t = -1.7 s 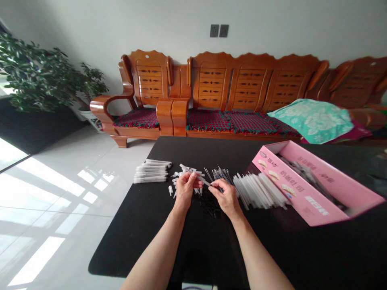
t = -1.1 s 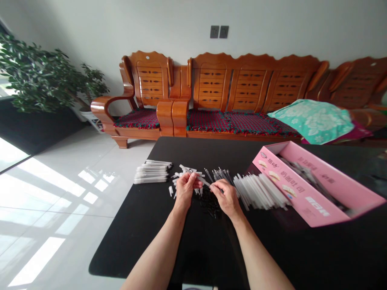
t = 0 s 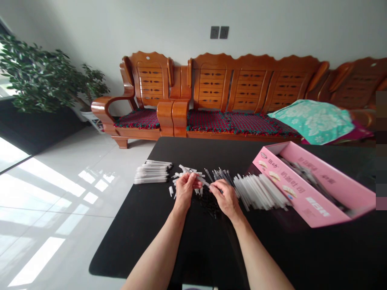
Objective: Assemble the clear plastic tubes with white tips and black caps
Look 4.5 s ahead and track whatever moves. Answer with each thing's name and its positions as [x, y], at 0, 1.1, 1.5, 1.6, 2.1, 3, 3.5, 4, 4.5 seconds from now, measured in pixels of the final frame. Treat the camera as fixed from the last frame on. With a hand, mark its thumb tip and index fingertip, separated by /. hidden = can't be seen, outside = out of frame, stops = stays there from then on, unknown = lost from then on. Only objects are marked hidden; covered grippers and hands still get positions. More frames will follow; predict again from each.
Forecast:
clear plastic pen tube: [200, 179] [175, 172] [192, 174] [200, 178] [205, 186] [220, 179] [268, 185] hidden hidden
white pen cap: [183, 167] [180, 167] [179, 166] [186, 167] [194, 177] [189, 173] [193, 176] hidden hidden
left hand: [197, 172]/[199, 177] [178, 168]/[181, 170] [194, 173]/[196, 173] [200, 176]/[203, 175] [195, 173]/[199, 175] [191, 172]/[192, 172] [197, 178]/[197, 177] [159, 176]/[162, 173] [159, 181]/[160, 179]
right hand: [212, 186]/[209, 188] [229, 182]/[228, 186] [237, 185]/[237, 188] [228, 182]/[228, 183] [212, 187]/[208, 195] [223, 181]/[219, 179] [267, 183]/[269, 180] [242, 179]/[241, 178] [241, 179]/[239, 179]

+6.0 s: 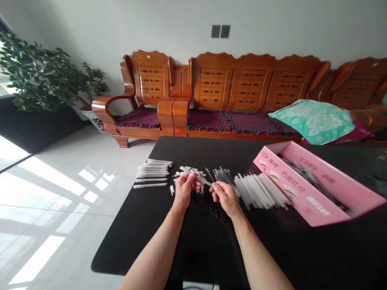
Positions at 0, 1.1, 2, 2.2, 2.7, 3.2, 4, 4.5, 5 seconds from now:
clear plastic pen tube: [200, 179] [199, 178] [200, 179] [199, 179] [190, 174] [193, 175] [191, 173] [203, 184] [205, 187]
thin pen refill: hidden hidden hidden hidden [207, 184] [207, 185] [230, 182] hidden hidden
right hand: [213, 184]/[210, 193] [210, 187]/[210, 187] [210, 186]/[210, 190] [210, 186]/[209, 192] [210, 188]/[211, 191] [211, 188]/[210, 191] [233, 183]/[234, 186] [209, 187]/[208, 194] [206, 188]/[209, 199]

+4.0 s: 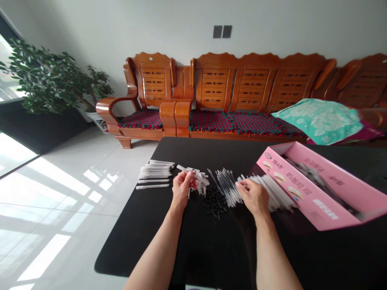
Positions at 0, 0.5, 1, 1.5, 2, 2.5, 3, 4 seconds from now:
clear plastic pen tube: [193, 174] [205, 185] [208, 188] [207, 187] [208, 188] [263, 181] [274, 187] hidden
white pen cap: [180, 168] hidden hidden hidden [197, 179] [195, 177] [200, 181] hidden
left hand: [192, 172]/[195, 175] [196, 174]/[201, 174] [199, 175]/[202, 177] [198, 174]/[200, 176] [196, 173]/[198, 175] [200, 178]/[199, 177] [205, 186]/[204, 183] [165, 183]/[168, 183]
right hand: [236, 184]/[237, 187] [212, 189]/[211, 196] [209, 190]/[212, 201] [209, 191]/[210, 200] [210, 190]/[209, 201] [261, 181]/[262, 180] [275, 185]/[274, 184] [245, 179]/[244, 179]

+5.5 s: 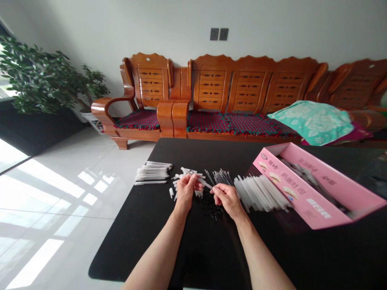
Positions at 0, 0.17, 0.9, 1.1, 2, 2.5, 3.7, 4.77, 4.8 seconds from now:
clear plastic pen tube: [201, 180] [201, 181] [200, 181] [201, 180] [201, 180] [201, 180] [193, 176] [205, 181] [205, 182]
left hand: [198, 174]/[200, 177] [198, 174]/[200, 178] [197, 174]/[200, 178] [197, 174]/[200, 178] [197, 174]/[199, 178] [197, 174]/[199, 177] [193, 172]/[194, 175] [207, 181]/[210, 182] [208, 182]/[211, 183]

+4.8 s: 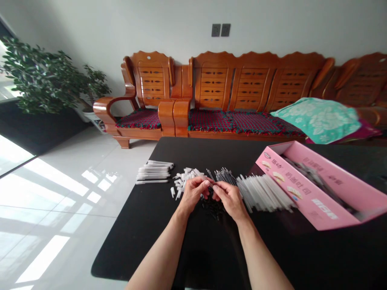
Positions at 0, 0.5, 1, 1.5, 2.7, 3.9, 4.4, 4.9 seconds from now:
clear plastic pen tube: [206, 181] [209, 187] [208, 187] [216, 183] [249, 185] hidden hidden hidden
clear plastic pen tube: [152, 181] [152, 181] [152, 181] [152, 181] [152, 181] [156, 185] [191, 177] [204, 175]
white pen cap: hidden [199, 179] [197, 179] [181, 173] [189, 175] hidden hidden hidden
white pen cap: hidden hidden hidden hidden hidden [140, 190] [176, 177] [190, 167]
left hand: [210, 181]/[213, 183] [203, 178]/[206, 178] [200, 175]/[201, 178] [179, 166]/[184, 170] [192, 175]/[192, 174] [163, 183]/[164, 180] [198, 179]/[201, 178] [201, 175]/[203, 181]
right hand: [214, 186]/[211, 190] [214, 190]/[209, 199] [209, 190]/[209, 199] [217, 186]/[214, 190] [240, 184]/[235, 178] [236, 180]/[235, 176] [218, 185]/[213, 184] [221, 182]/[217, 183]

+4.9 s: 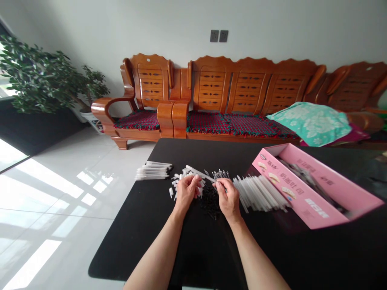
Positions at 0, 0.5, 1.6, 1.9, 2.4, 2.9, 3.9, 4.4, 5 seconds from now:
clear plastic pen tube: [203, 175] [198, 178] [197, 178] [197, 178] [197, 177] [197, 177] [188, 174] stops
thin pen refill: hidden hidden hidden hidden hidden hidden [206, 185] [207, 185] [227, 185]
white pen cap: [189, 168] [181, 168] [181, 167] [181, 167] [182, 167] [181, 167] [176, 167] stops
left hand: [200, 175]/[202, 182] [196, 174]/[198, 176] [196, 174]/[197, 177] [195, 174]/[197, 177] [196, 174]/[198, 177] [195, 173]/[197, 177] [191, 172]/[193, 176] stops
right hand: [219, 183]/[215, 184] [213, 185]/[208, 188] [211, 187]/[207, 190] [210, 187]/[207, 188] [210, 187]/[208, 189] [209, 187]/[209, 187] [210, 189]/[209, 191] [212, 187]/[209, 190] [229, 184]/[230, 187]

